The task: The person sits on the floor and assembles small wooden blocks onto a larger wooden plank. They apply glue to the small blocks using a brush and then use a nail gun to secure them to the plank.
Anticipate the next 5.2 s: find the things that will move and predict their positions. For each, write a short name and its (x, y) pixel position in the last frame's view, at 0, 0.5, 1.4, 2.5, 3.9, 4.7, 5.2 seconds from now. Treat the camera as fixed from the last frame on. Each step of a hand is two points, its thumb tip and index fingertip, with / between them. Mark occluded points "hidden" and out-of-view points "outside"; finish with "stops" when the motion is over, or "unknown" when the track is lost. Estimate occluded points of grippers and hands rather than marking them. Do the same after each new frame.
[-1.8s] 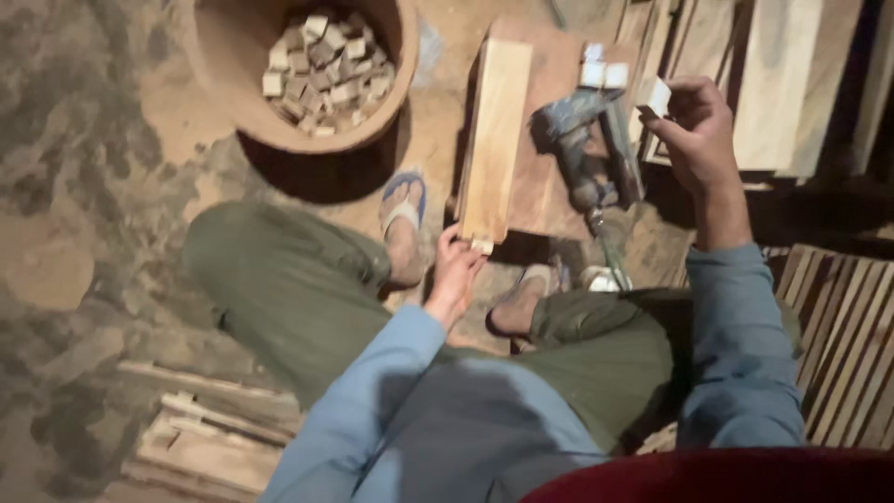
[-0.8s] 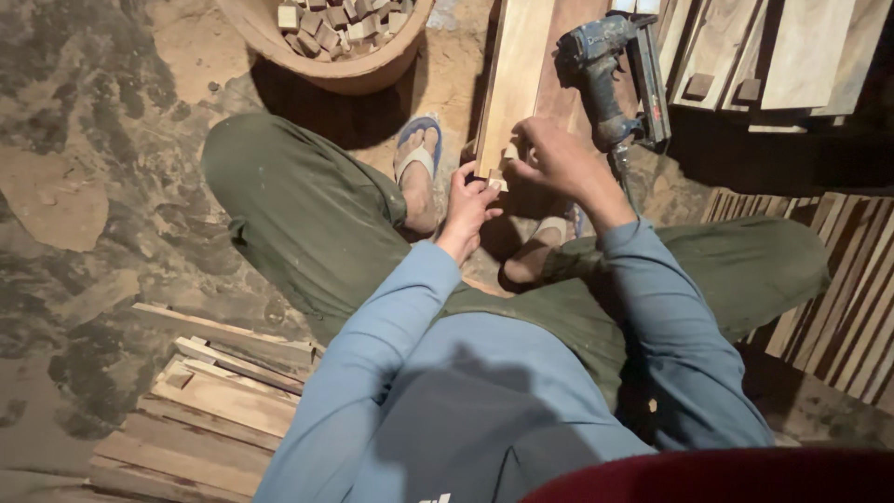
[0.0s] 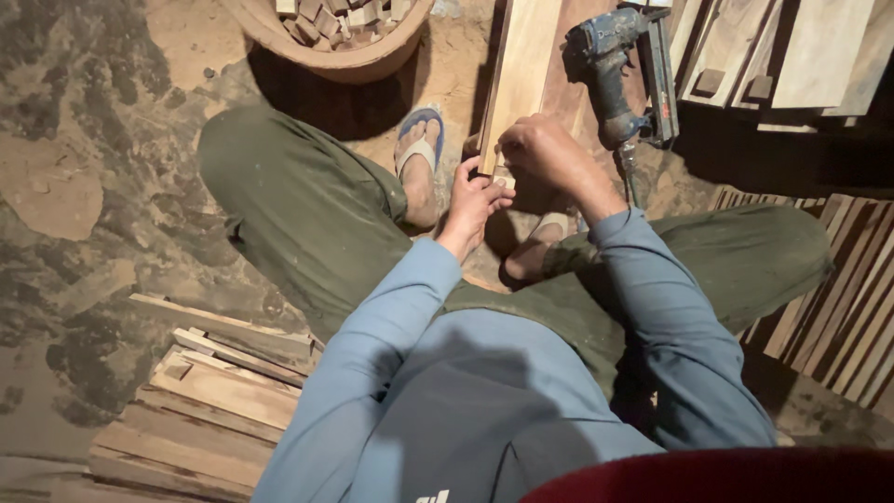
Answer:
blue pneumatic nail gun: (617, 67) (617, 67) (619, 58) (563, 161) (563, 166) (601, 105) (603, 114)
yellowish wooden plank: (520, 73) (518, 77) (519, 77) (532, 59) (535, 58) (531, 61) (519, 48)
small plain wooden spacer block: (504, 182) (502, 186) (503, 188) hidden hidden (518, 177) (487, 167)
left hand: (501, 182)/(484, 161) (500, 185)/(483, 164) (498, 169)/(486, 165) (518, 157)/(502, 164) (519, 160)/(501, 163) (515, 158)/(498, 156) (507, 156)/(481, 146)
right hand: (509, 153)/(503, 145) (506, 154)/(504, 146) (583, 92)/(597, 72) (564, 185)/(562, 155) (563, 188)/(565, 153) (604, 134)/(617, 71) (552, 95)/(524, 61)

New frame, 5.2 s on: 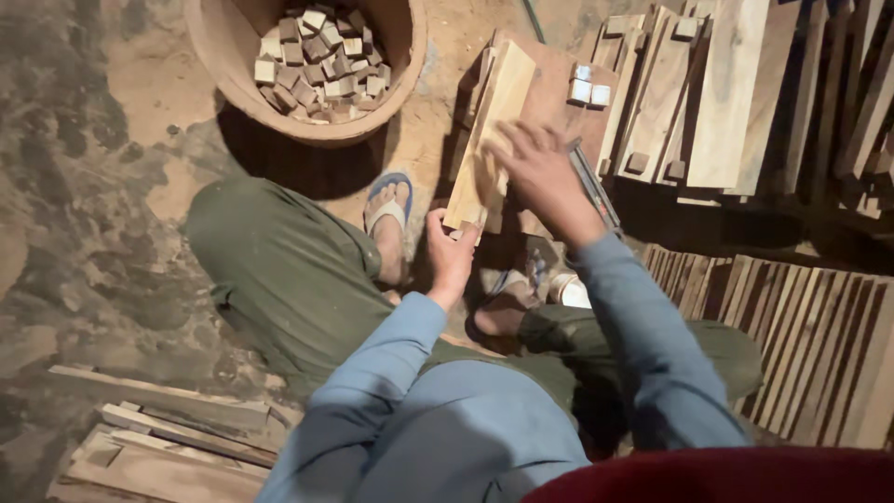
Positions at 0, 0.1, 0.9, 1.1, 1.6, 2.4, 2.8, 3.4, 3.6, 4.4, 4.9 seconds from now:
yellowish wooden plank: (489, 133) (488, 130) (536, 98) (493, 143) stops
small glue-coated wooden block: (475, 217) (468, 211) (559, 3) (509, 64) (505, 78) stops
small glue-coated wooden block: (599, 96) (599, 96) (599, 96) (599, 96) (599, 96) (599, 96) (599, 96) (598, 105) (587, 138) hidden hidden
small plain wooden spacer block: (458, 232) (453, 230) (484, 232) (480, 258) (472, 252) (468, 252) (466, 247) (464, 251) (469, 250) hidden hidden
left hand: (477, 223)/(453, 213) (473, 222)/(452, 208) (486, 227)/(471, 209) (482, 246)/(472, 240) (477, 238)/(471, 241) (471, 252)/(458, 235) (469, 249)/(452, 232) (467, 254)/(447, 233) (467, 254)/(450, 231) (474, 249)/(462, 222) (476, 248)/(462, 221)
right hand: (518, 174)/(495, 146) (486, 158)/(462, 141) (554, 89)/(580, 54) (503, 125)/(517, 97) (494, 153)/(501, 128) (475, 269)/(481, 241) (573, 190)/(583, 178) (590, 110)/(607, 84) (580, 151)/(593, 130) (473, 238)/(474, 227) (467, 227)/(466, 224)

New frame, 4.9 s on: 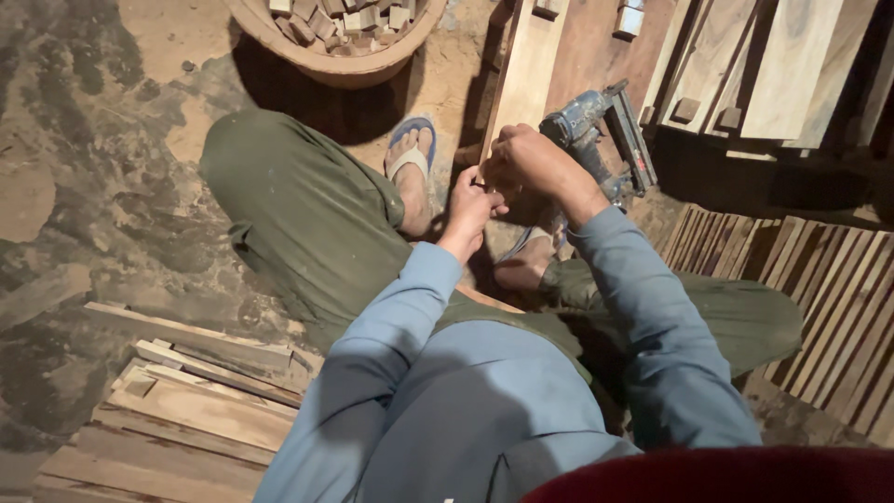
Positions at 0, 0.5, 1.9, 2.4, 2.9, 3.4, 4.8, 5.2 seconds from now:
blue pneumatic nail gun: (598, 137) (598, 137) (564, 167) (557, 170) (556, 176) (601, 125) (602, 135) (602, 135)
yellowish wooden plank: (524, 78) (524, 82) (525, 79) (525, 77) (523, 75) (523, 77) (838, 496) hidden
small glue-coated wooden block: (546, 7) (546, 7) (546, 7) (546, 7) (546, 7) (546, 7) outside hidden
small glue-coated wooden block: hidden (498, 153) (504, 165) (504, 163) (505, 162) (507, 161) (737, 439) hidden
small plain wooden spacer block: hidden (502, 197) hidden hidden hidden (509, 188) (512, 185) (477, 189)
left hand: (503, 197)/(489, 168) (502, 181)/(488, 173) (505, 174)/(493, 171) (502, 173)/(491, 170) (504, 167)/(494, 164) (508, 166)/(493, 164) (507, 180)/(505, 179) (470, 183)/(474, 182)
right hand: (495, 172)/(494, 169) (503, 166)/(502, 156) (565, 191)/(569, 146) (549, 192)/(557, 150) (552, 202)/(566, 152) (592, 148)/(615, 90) (743, 461)/(744, 451) (705, 432)/(703, 427)

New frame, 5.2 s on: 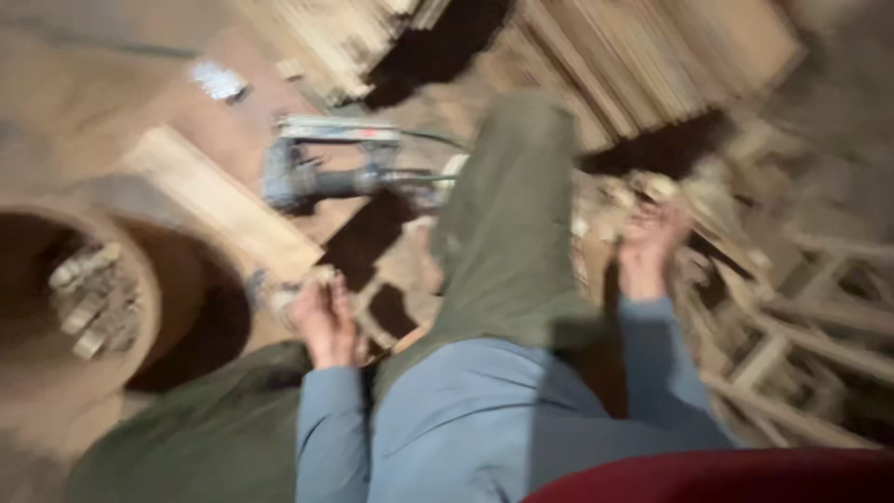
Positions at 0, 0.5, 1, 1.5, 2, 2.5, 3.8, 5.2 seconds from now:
blue pneumatic nail gun: (328, 165) (328, 165) (328, 165) (328, 165) (328, 165) (328, 165) (328, 165) (273, 249)
small glue-coated wooden block: (226, 87) (226, 87) (239, 73) (294, 236) (292, 247) hidden (309, 236) (309, 225)
small plain wooden spacer block: (324, 275) (333, 261) (343, 257) (333, 248) (326, 246) (326, 249) (332, 252) hidden
left hand: (313, 280)/(316, 275) (335, 262)/(322, 263) (344, 258)/(324, 263) (338, 249)/(316, 258) (330, 245)/(308, 253) (332, 247)/(314, 256) (310, 246)/(305, 260) (310, 231)/(304, 253)
right hand: (683, 198)/(680, 193) (287, 109)/(287, 102) (228, 89)/(227, 44) (302, 236)/(275, 223) (301, 244)/(277, 236) (302, 256)/(292, 261) (294, 206)/(285, 189) (330, 230)/(311, 211)

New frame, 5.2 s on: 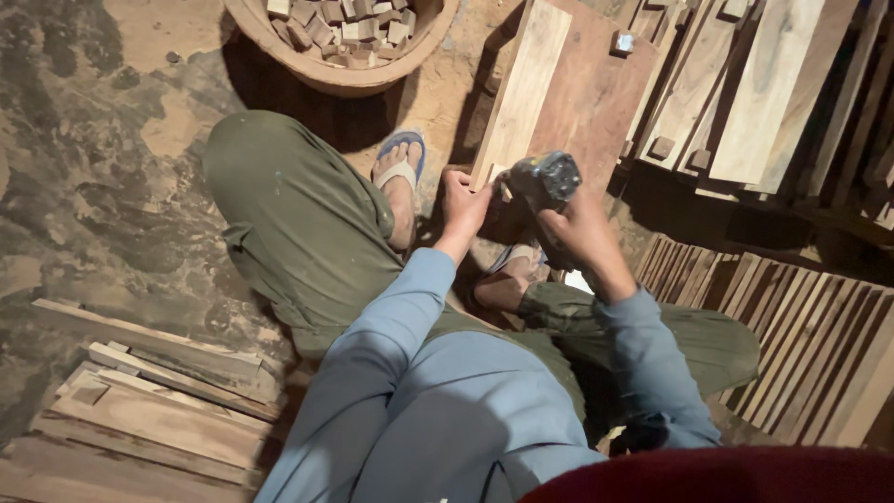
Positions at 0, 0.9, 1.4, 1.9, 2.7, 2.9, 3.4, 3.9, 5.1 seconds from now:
blue pneumatic nail gun: (548, 187) (545, 191) (599, 146) (613, 150) stops
pale wooden plank: (521, 95) (521, 95) (518, 96) (521, 69) (510, 124) (499, 123) (514, 118) (510, 121) (523, 109)
small glue-coated wooden block: (497, 175) (497, 172) (498, 171) (493, 156) (536, 51) (529, 46) (568, 51) stops
small glue-coated wooden block: (623, 43) (623, 43) (623, 43) (623, 43) (623, 43) (623, 43) (623, 43) (610, 57) hidden
small plain wooden spacer block: hidden hidden (494, 199) (465, 179) (484, 224) (479, 221) (476, 215) (465, 215) hidden
left hand: (495, 179)/(467, 180) (492, 178)/(468, 177) (498, 184)/(475, 175) (486, 174)/(465, 158) (489, 209)/(479, 205) (487, 206)/(475, 204) (481, 203)/(467, 192) (470, 215)/(452, 190) (478, 203)/(467, 177)
right hand: (547, 212)/(551, 187) (551, 216)/(552, 182) (570, 168)/(581, 123) (503, 103)/(491, 90) (517, 111)/(539, 71) (528, 120)/(553, 82) (622, 48)/(637, 17) (603, 56)/(625, 34) (484, 190)/(483, 179)

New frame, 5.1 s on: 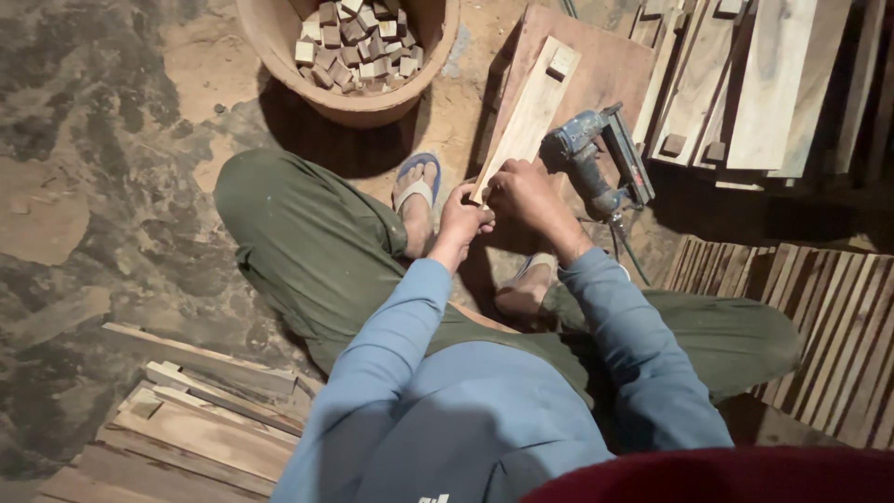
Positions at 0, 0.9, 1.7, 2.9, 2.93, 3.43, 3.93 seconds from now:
blue pneumatic nail gun: (595, 156) (595, 156) (605, 137) (538, 188) (537, 189) (532, 193) (591, 133)
left hand: (493, 213)/(482, 189) (493, 201)/(477, 192) (496, 202)/(482, 193) (504, 195)/(486, 193) stops
right hand: (496, 198)/(494, 188) (499, 196)/(505, 184) (593, 173)/(626, 130) (552, 225)/(551, 192) (552, 227)/(550, 193) (548, 230)/(551, 193) (580, 157)/(595, 100)

